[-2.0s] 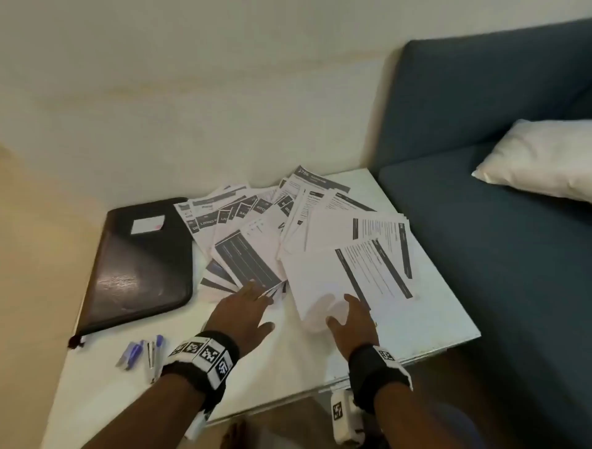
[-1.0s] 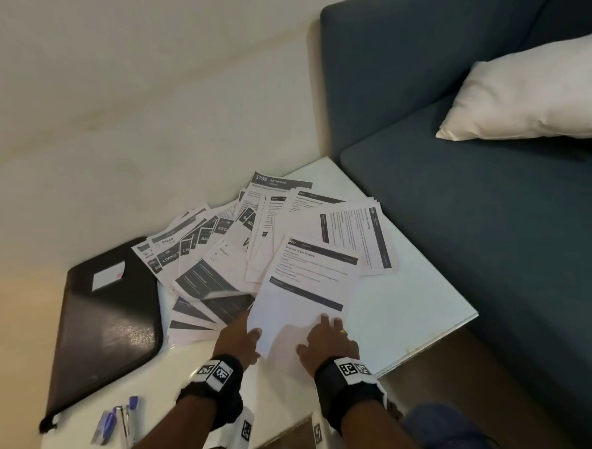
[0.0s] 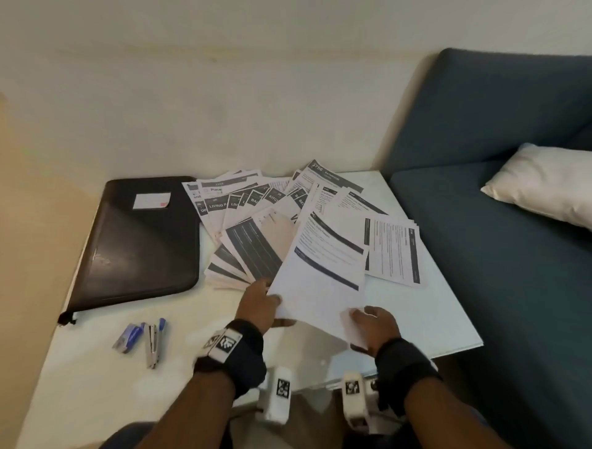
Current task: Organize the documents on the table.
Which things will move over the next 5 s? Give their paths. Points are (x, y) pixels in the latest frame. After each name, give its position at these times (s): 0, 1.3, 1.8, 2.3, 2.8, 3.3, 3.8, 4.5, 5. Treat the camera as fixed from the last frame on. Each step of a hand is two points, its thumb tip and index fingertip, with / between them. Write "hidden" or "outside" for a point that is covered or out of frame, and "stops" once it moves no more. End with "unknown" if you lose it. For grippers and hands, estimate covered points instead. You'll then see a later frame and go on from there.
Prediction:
printed sheets headed Organize Green Peppers: (324, 276) (319, 272) (334, 283) (347, 303) (348, 266) (334, 254) (325, 255) (307, 263) (279, 261)
printed sheet with dark bands: (375, 246) (375, 246) (375, 246) (375, 246) (375, 246) (375, 246) (375, 246) (375, 246) (354, 270)
left hand: (279, 298)/(279, 286) (282, 287)/(278, 266) (298, 302)/(291, 299) (315, 299)/(309, 303) (311, 249)/(315, 240) (296, 231)/(303, 229) (287, 237)/(294, 231) (279, 255)/(281, 248) (248, 252)/(249, 245)
right hand: (351, 312)/(357, 312) (358, 286)/(356, 280) (352, 280)/(353, 281) (382, 304)/(382, 299) (383, 258)/(379, 259) (367, 252)/(366, 243) (358, 250)/(357, 243) (362, 246)/(357, 257) (362, 287)/(375, 292)

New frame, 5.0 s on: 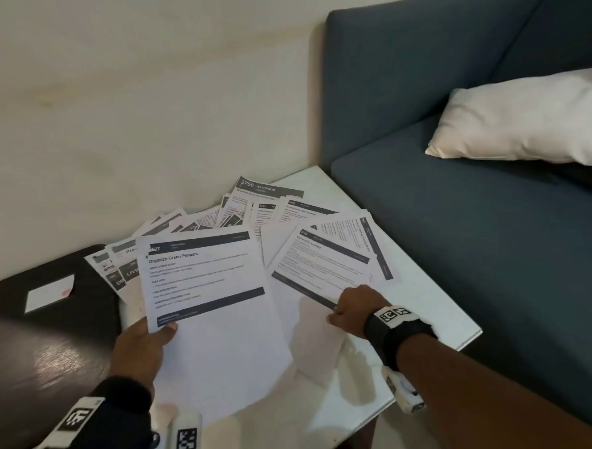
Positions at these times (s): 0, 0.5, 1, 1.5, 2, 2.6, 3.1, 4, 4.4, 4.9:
printed sheets headed Organize Green Peppers: (217, 319) (241, 348) (268, 369) (274, 356) (244, 305) (257, 317) (248, 313) (146, 300) (149, 294) (170, 314)
printed sheet with dark bands: (310, 298) (328, 313) (322, 326) (284, 269) (193, 207) hidden hidden hidden hidden hidden
printed sheet with dark bands: (347, 239) (347, 239) (347, 239) (347, 239) (347, 239) (347, 239) (347, 239) (302, 264) (295, 271) (284, 393)
left hand: (170, 325)/(172, 314) (200, 337)/(205, 328) (227, 353)/(233, 349) (234, 341)/(230, 322) (190, 322)/(188, 298) (219, 338)/(218, 323) (212, 332)/(212, 325) (122, 325)/(116, 316) (121, 318)/(114, 314) (138, 337)/(135, 329)
right hand: (326, 314)/(344, 313) (336, 322)/(369, 303) (324, 346)/(349, 302) (319, 325)/(338, 318) (287, 271)/(284, 257) (290, 312)/(283, 297) (288, 278)/(282, 295) (291, 293)/(290, 288) (293, 300)/(294, 298) (341, 440)/(343, 414)

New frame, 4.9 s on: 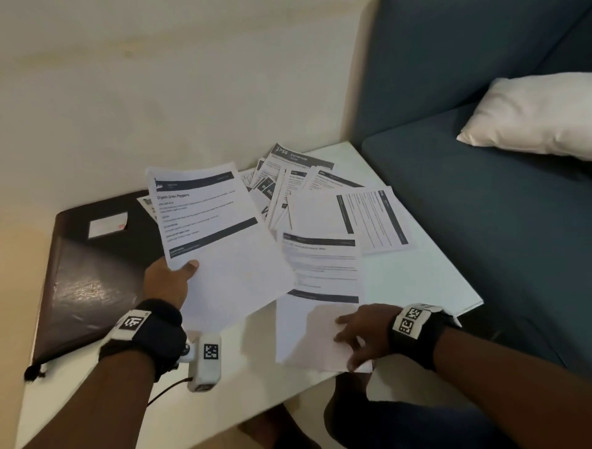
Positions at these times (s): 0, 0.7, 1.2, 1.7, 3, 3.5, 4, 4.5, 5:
printed sheets headed Organize Green Peppers: (218, 247) (228, 266) (270, 286) (269, 291) (291, 248) (290, 270) (302, 272) (312, 269) (236, 230)
printed sheet with dark bands: (320, 301) (340, 296) (346, 293) (352, 292) (346, 161) hidden hidden hidden hidden
left hand: (193, 260)/(190, 255) (202, 277)/(199, 270) (242, 289)/(241, 282) (242, 293)/(239, 287) (257, 244)/(244, 224) (265, 261)/(255, 234) (273, 278)/(266, 257) (276, 285)/(276, 279) (208, 253)/(205, 247)
right hand: (350, 363)/(353, 347) (342, 286)/(363, 266) (356, 292)/(388, 269) (379, 288)/(397, 273) (331, 242)/(319, 230) (320, 263)/(318, 242) (330, 275)/(327, 261) (336, 298)/(331, 298) (313, 270)/(307, 270)

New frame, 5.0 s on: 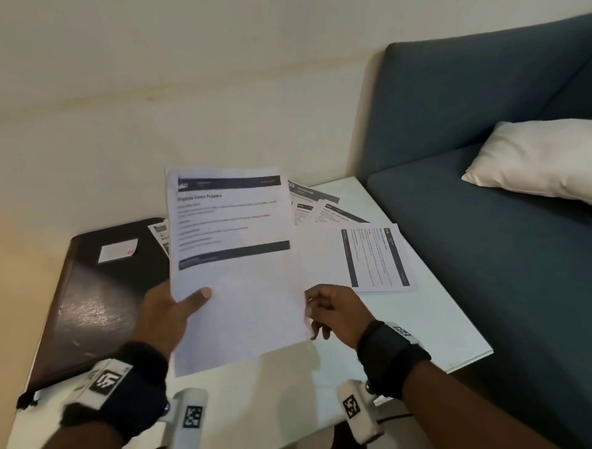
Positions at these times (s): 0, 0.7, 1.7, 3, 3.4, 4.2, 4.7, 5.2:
printed sheets headed Organize Green Peppers: (237, 267) (174, 249) (183, 251) (203, 262) (209, 265) (270, 277) (285, 274) (297, 297)
printed sheet with dark bands: (356, 257) (340, 256) (315, 354) (325, 349) (334, 333) (334, 278) (340, 210) hidden
left hand: (207, 289)/(205, 283) (156, 275)/(149, 262) (163, 275)/(156, 267) (178, 282)/(173, 275) (181, 283)/(178, 278) (230, 286)/(235, 275) (243, 272)/(241, 255) (272, 287)/(261, 261)
right hand: (312, 309)/(305, 310) (303, 291)/(304, 277) (339, 403)/(358, 398) (355, 346)/(387, 319) (372, 317)/(372, 319) (330, 241)/(316, 241) (325, 273)/(319, 262) (322, 280)/(322, 264)

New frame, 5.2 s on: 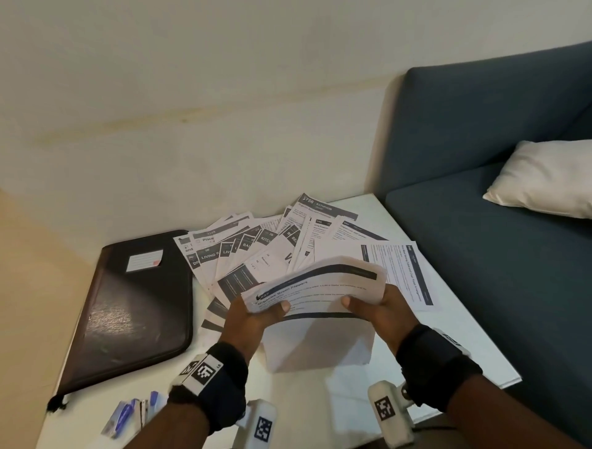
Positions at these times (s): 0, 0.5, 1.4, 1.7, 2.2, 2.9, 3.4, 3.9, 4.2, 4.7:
printed sheets headed Organize Green Peppers: (319, 315) (325, 308) (326, 314) (305, 278) (237, 272) (215, 269) (219, 266) (212, 268) (197, 277) (193, 284)
printed sheet with dark bands: (387, 266) (387, 266) (387, 266) (387, 266) (370, 275) (360, 273) (347, 274) (299, 395) (308, 407) (304, 400)
left hand: (295, 303)/(287, 278) (295, 312)/(295, 296) (301, 339)/(296, 318) (275, 294)/(276, 287) (215, 296)/(213, 288) (196, 289)/(190, 284) (198, 287)/(193, 283) (195, 291)/(188, 284) (180, 301)/(171, 297) (175, 310)/(166, 302)
right hand: (344, 298)/(343, 282) (354, 303)/(351, 295) (356, 332)/(352, 328) (348, 293)/(345, 296) (346, 302)/(345, 307) (331, 295)/(331, 295) (327, 284)/(335, 283) (358, 431)/(358, 423) (374, 434)/(371, 421) (324, 357)/(353, 332)

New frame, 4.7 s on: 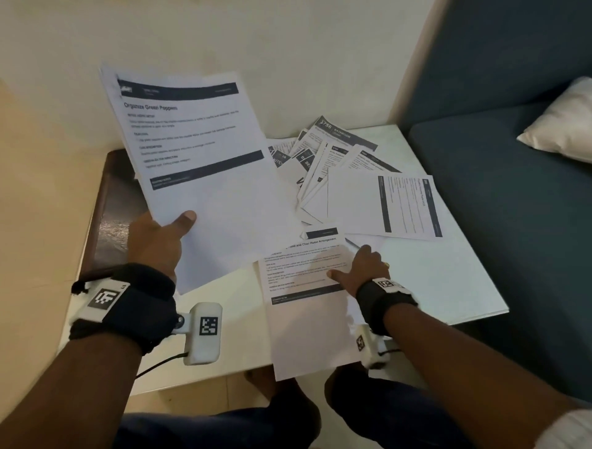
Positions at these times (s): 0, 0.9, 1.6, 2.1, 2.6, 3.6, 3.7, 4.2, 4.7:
printed sheets headed Organize Green Peppers: (209, 183) (211, 190) (279, 206) (304, 206) (312, 215) (317, 219) (316, 213) (285, 194) (227, 190)
printed sheet with dark bands: (312, 301) (310, 297) (364, 219) hidden hidden hidden hidden hidden hidden
left hand: (191, 206)/(182, 198) (188, 210)/(182, 204) (243, 228)/(246, 214) (262, 218)/(263, 201) (283, 220)/(277, 197) (289, 241)/(292, 231) (281, 228)/(285, 222) (269, 224)/(264, 210) (212, 211)/(206, 205)
right hand: (329, 274)/(359, 256) (327, 270)/(343, 263) (371, 189)/(362, 183) (349, 200)/(344, 185) (359, 218)/(352, 197) (354, 243)/(350, 245) (352, 232)/(349, 241) (340, 217)/(340, 234) (331, 236)/(342, 208)

